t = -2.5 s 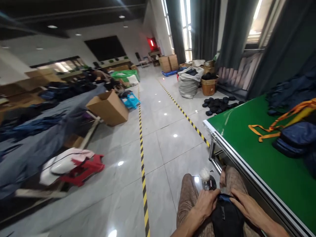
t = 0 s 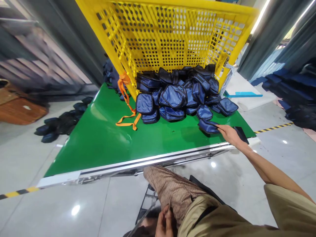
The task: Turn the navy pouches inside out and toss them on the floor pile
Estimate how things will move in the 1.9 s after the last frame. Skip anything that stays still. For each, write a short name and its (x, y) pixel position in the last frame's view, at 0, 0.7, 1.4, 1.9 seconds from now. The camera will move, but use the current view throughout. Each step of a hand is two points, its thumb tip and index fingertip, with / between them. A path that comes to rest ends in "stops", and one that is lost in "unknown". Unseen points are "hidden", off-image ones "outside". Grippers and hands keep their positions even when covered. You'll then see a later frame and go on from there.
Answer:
navy pouch with black outer side: (208, 127) (166, 189) (157, 218) (159, 212)
left hand: (169, 207)/(169, 207) (157, 210)/(153, 202) (147, 220)/(160, 217) (157, 215)/(163, 211)
right hand: (218, 129)/(214, 126) (173, 189)/(183, 191) (158, 213)/(157, 216) (162, 199)/(167, 201)

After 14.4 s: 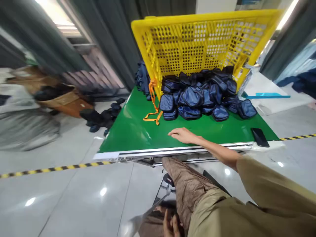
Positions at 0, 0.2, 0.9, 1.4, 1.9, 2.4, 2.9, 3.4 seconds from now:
navy zip pouch: (247, 109) (247, 109) (247, 106) (186, 153) (168, 209) (165, 213) stops
right hand: (172, 135)/(168, 134) (219, 113)/(218, 111) (248, 109)/(245, 115) (206, 156)/(198, 153) (194, 215)/(180, 211) outside outside (186, 198)/(193, 195)

